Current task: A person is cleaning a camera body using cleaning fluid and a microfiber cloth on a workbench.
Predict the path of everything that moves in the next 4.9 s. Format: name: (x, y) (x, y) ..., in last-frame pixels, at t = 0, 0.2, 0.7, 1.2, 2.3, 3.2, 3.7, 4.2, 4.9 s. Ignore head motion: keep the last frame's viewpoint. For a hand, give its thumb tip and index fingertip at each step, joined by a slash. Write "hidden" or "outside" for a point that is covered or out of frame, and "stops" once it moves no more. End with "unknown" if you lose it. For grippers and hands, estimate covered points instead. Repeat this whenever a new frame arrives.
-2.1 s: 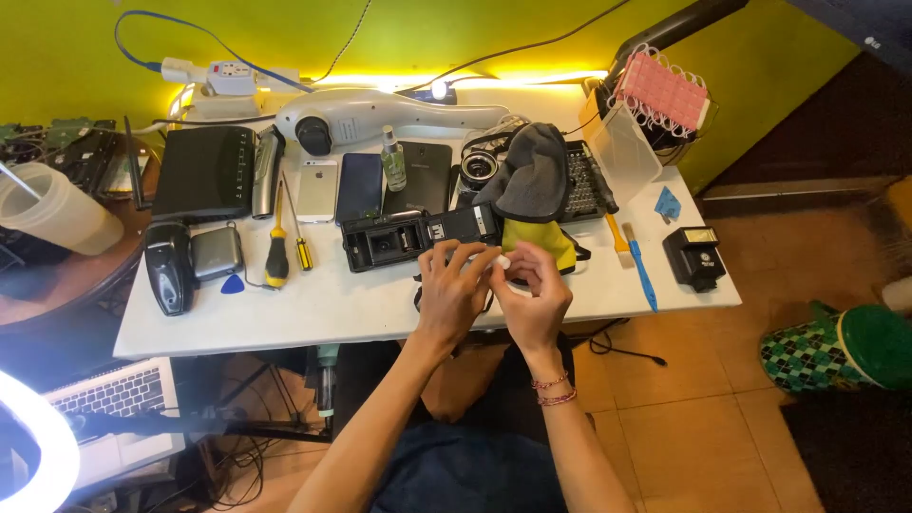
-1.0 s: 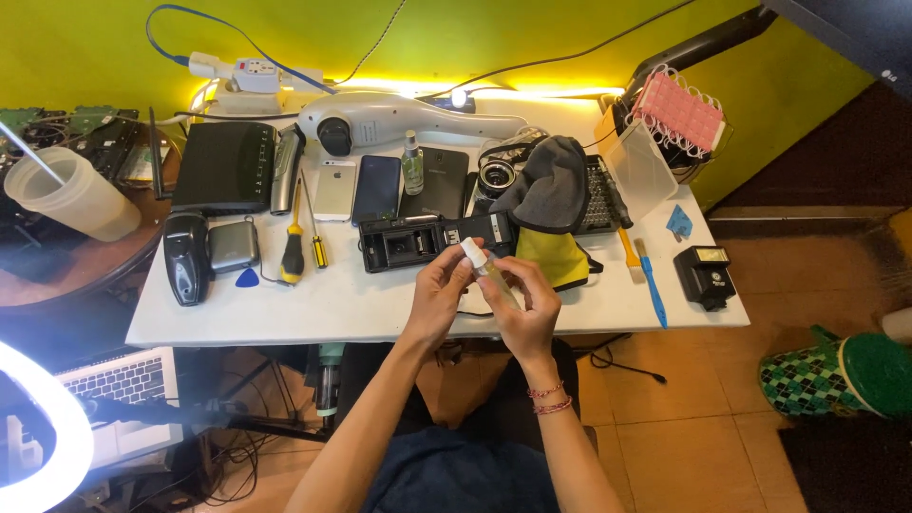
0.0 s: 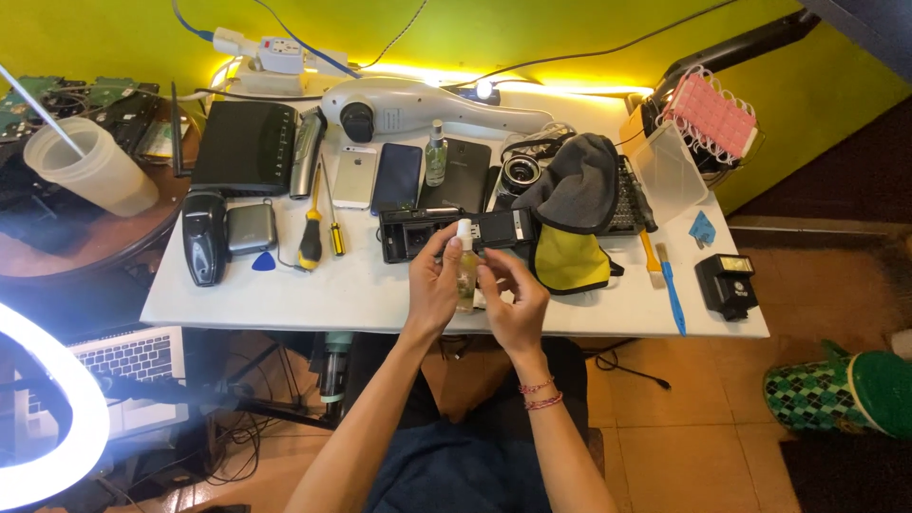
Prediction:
small clear spray bottle with white nozzle: (465, 265) (491, 274) (560, 312) (570, 293) (557, 270) (451, 262) stops
white toothbrush: hidden hidden hidden (630, 300) (623, 263) (496, 251) (487, 248) stops
left hand: (451, 241)/(459, 221) (485, 242)/(497, 221) (571, 278)/(585, 265) (577, 261)/(584, 238) (562, 232)/(579, 222) (446, 222)/(460, 218) (447, 215)/(467, 233) (449, 209)/(476, 253) (444, 209)/(473, 252)
right hand: (481, 266)/(486, 250) (536, 280)/(539, 272) (582, 302)/(590, 297) (625, 306)/(629, 292) (628, 292)/(643, 288) (499, 264)/(479, 267) (492, 253)/(475, 257) (487, 257)/(473, 253) (486, 259)/(472, 252)

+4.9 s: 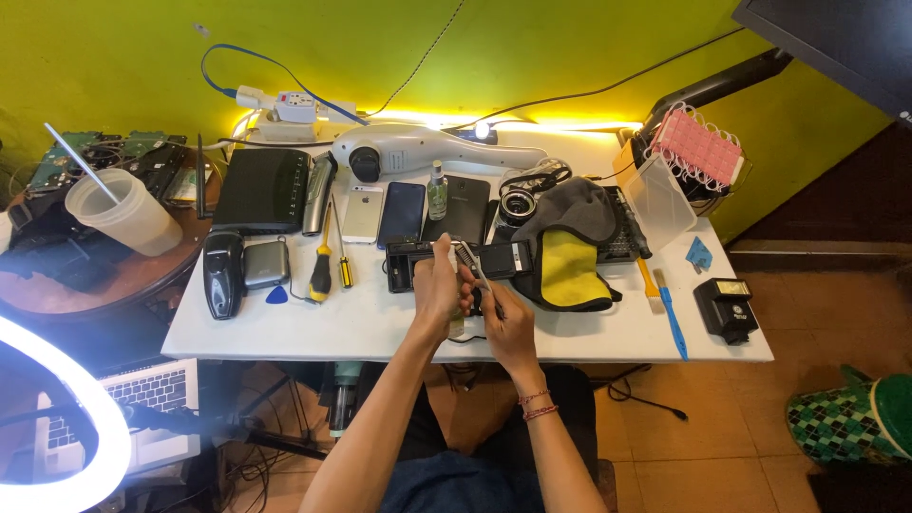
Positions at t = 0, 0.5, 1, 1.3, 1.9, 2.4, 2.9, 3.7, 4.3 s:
small clear spray bottle with white nozzle: (456, 294) (457, 297) (459, 296) (453, 292) (414, 301) (417, 301) (427, 305) stops
white toothbrush: (483, 279) (484, 279) (485, 278) (484, 281) (493, 277) (479, 281) (495, 282) (503, 277) (498, 275)
left hand: (444, 241)/(473, 281) (454, 249)/(476, 288) (454, 250)/(478, 289) (437, 247)/(468, 279) (426, 286)/(432, 283) (420, 293)/(427, 291) (440, 294)/(443, 292) (451, 297)/(450, 291) (451, 296)/(450, 293)
right hand: (486, 288)/(473, 281) (487, 288)/(473, 282) (487, 291)/(475, 286) (486, 290)/(473, 286) (501, 286)/(486, 278) (490, 297)/(485, 278) (509, 305)/(502, 282) (510, 300)/(506, 276) (501, 298)/(494, 272)

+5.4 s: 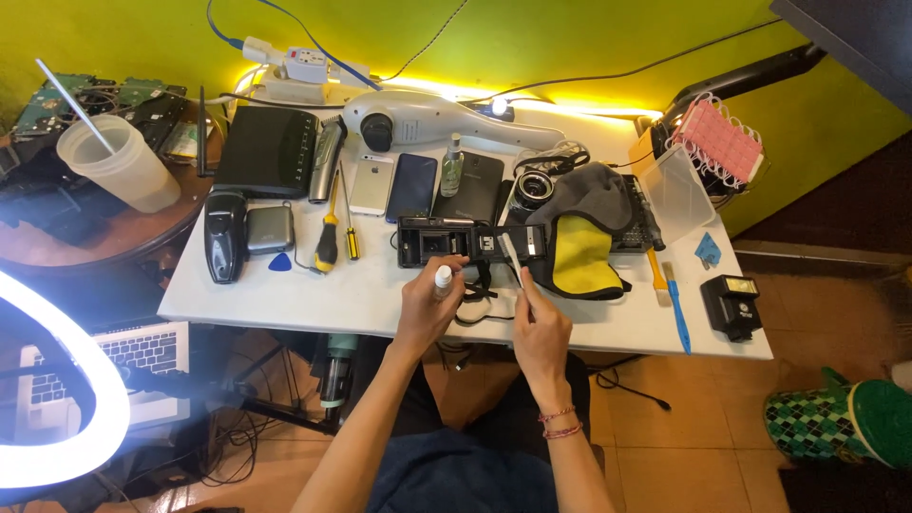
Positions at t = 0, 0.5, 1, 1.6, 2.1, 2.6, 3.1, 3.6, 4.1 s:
white toothbrush: (517, 269) (495, 283) (498, 279) (499, 281) (495, 273) (490, 270) (482, 268) (490, 267) (499, 262)
right hand: (524, 297)/(524, 269) (505, 309)/(501, 285) (506, 302)/(504, 276) (508, 303)/(504, 279) (502, 298)/(500, 273) (499, 293)/(493, 269) (488, 289)/(482, 266) (498, 288)/(494, 264) (504, 282)/(503, 258)

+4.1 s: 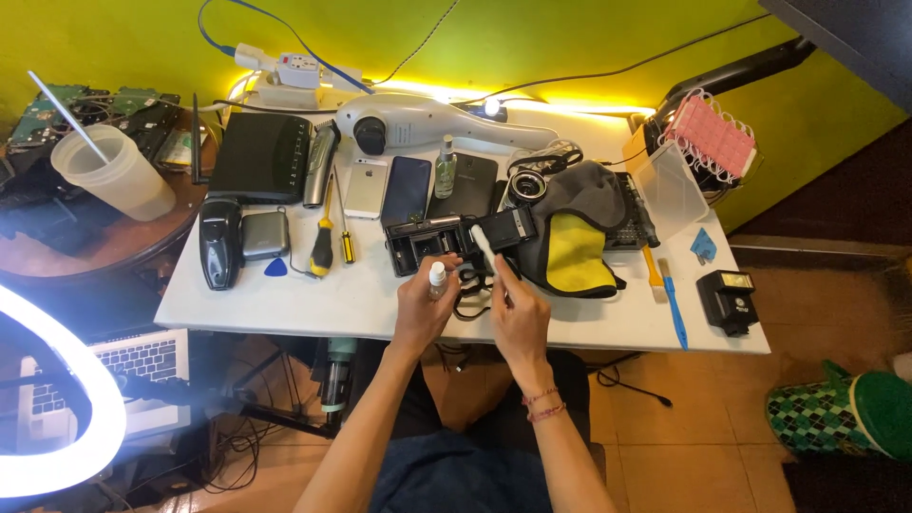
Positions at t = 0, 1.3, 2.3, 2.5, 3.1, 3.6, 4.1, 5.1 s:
white toothbrush: (493, 262) (524, 259) (519, 238) (503, 247) (516, 242) (506, 251) (524, 252) (544, 255)
right hand: (498, 282)/(496, 259) (531, 281)/(524, 272) (501, 256)/(517, 229) (509, 262)/(505, 227) (520, 267)/(514, 235) (505, 276)/(497, 246) (522, 281)/(521, 250) (545, 275)/(539, 246)

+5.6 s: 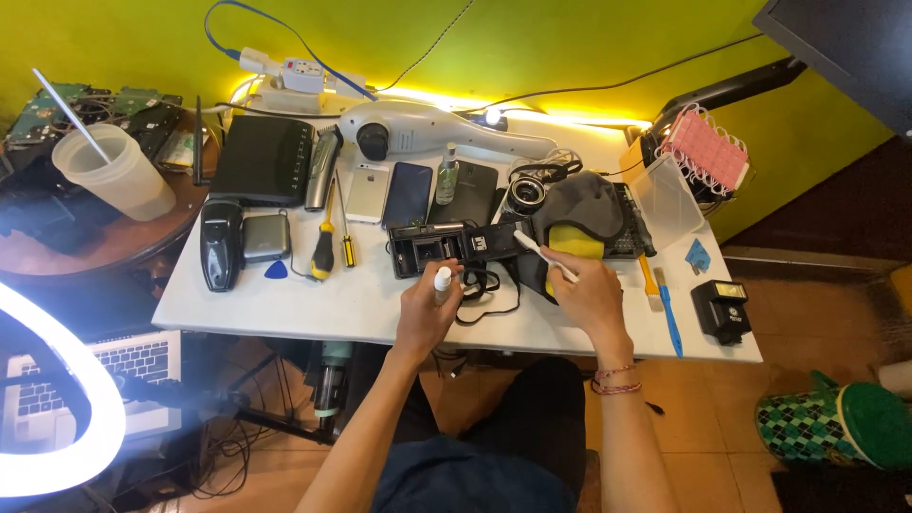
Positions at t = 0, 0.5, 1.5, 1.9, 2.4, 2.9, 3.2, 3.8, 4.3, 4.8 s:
small clear spray bottle with white nozzle: (442, 284) (441, 283) (441, 283) (441, 283) (440, 284) (423, 294) (386, 283) (397, 268) stops
white toothbrush: (551, 259) (551, 256) (512, 265) (493, 274) (514, 283) (473, 276) (474, 282) (452, 291) (469, 287) (458, 286)
left hand: (455, 278)/(456, 279) (456, 278)/(455, 277) (456, 279)/(455, 279) (457, 280)/(456, 279) (456, 282)/(455, 280) (439, 278)/(443, 283) (404, 275)/(407, 277) (422, 277)/(403, 269) stops
right hand: (552, 272)/(537, 250) (556, 273)/(545, 248) (508, 287)/(497, 260) (497, 296)/(490, 269) (513, 303)/(508, 275) (480, 292)/(473, 266) (480, 298)/(473, 274) (451, 310)/(445, 290) (467, 308)/(462, 288) (461, 306)/(452, 286)

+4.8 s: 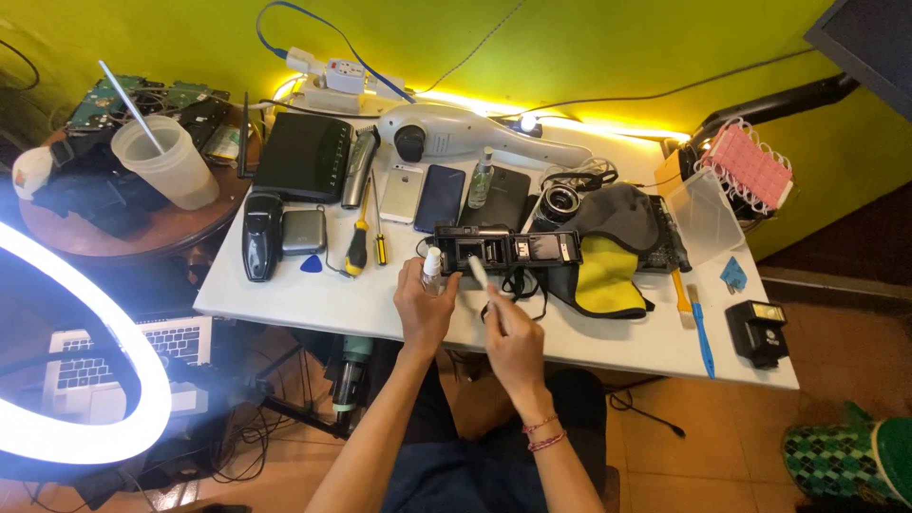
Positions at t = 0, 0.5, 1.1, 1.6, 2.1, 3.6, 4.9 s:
small clear spray bottle with white nozzle: (432, 266) (438, 272) (438, 271) (434, 267) (439, 261) (470, 277) (502, 280)
white toothbrush: (489, 289) (478, 291) (493, 287) (508, 282) (514, 267) (549, 274) (540, 272)
black film camera body with open back: (506, 249) (511, 249) (513, 249) (513, 248) (514, 249) (540, 270) (541, 267)
left hand: (455, 277)/(434, 272) (450, 280)/(437, 271) (450, 276)/(437, 266) (456, 277)/(439, 262) (460, 274)/(442, 251) (478, 284)/(470, 256) (511, 256)/(527, 264)
right hand: (490, 309)/(483, 289) (485, 306)/(478, 283) (490, 308)/(486, 286) (511, 301)/(506, 276) (509, 281)/(510, 266) (537, 286)/(544, 284) (547, 286)/(528, 283)

